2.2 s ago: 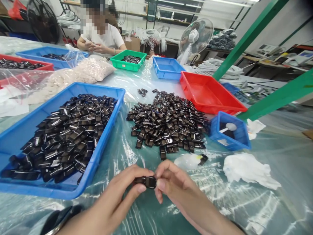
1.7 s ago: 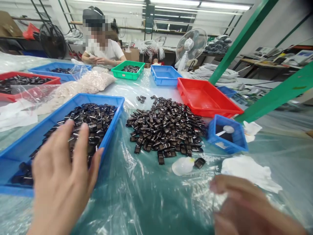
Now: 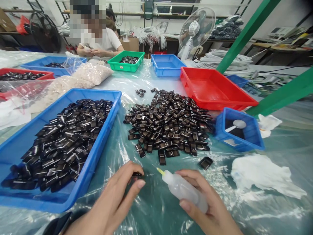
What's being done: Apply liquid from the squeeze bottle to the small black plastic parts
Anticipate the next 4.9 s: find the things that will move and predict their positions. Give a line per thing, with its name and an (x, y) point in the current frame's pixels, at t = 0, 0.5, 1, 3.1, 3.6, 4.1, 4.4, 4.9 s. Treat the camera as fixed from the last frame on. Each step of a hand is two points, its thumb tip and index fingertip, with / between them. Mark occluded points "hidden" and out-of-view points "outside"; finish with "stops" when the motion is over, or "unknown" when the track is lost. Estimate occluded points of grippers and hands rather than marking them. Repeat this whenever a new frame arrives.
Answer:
translucent squeeze bottle with yellow nozzle: (185, 190) (187, 200) (185, 201) hidden hidden (185, 196) stops
small black plastic part: (136, 176) (139, 178) (141, 189) hidden hidden (141, 191) (141, 194) (142, 196)
left hand: (142, 177)/(144, 180) (140, 182)/(147, 176) (146, 193)/(152, 186) unknown
right hand: (178, 195)/(175, 174) (178, 204)/(175, 183) (176, 212)/(171, 184) unknown

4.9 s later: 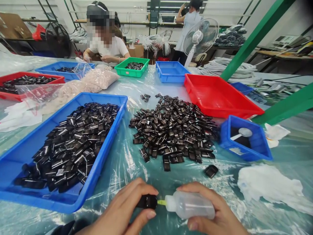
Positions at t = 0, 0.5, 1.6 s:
small black plastic part: (148, 202) (148, 203) (150, 195)
left hand: (151, 211)/(157, 196) (152, 212)/(158, 198) (148, 200)/(159, 184)
right hand: (184, 225)/(178, 196) (180, 221)/(179, 196) (181, 215)/(181, 188)

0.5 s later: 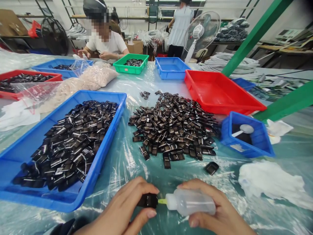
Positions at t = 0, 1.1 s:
small black plastic part: (148, 200) (150, 193)
left hand: (152, 210)/(158, 195) (148, 198)/(159, 182)
right hand: (180, 218)/(179, 194) (182, 213)/(182, 185)

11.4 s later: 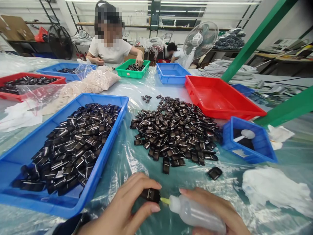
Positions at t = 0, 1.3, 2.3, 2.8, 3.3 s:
small black plastic part: (151, 195) (153, 197) (153, 204) (153, 201) (151, 193)
left hand: (157, 203)/(162, 191) (158, 204)/(163, 184) (159, 213)/(163, 197) (156, 209)/(163, 189) (152, 194)/(161, 180)

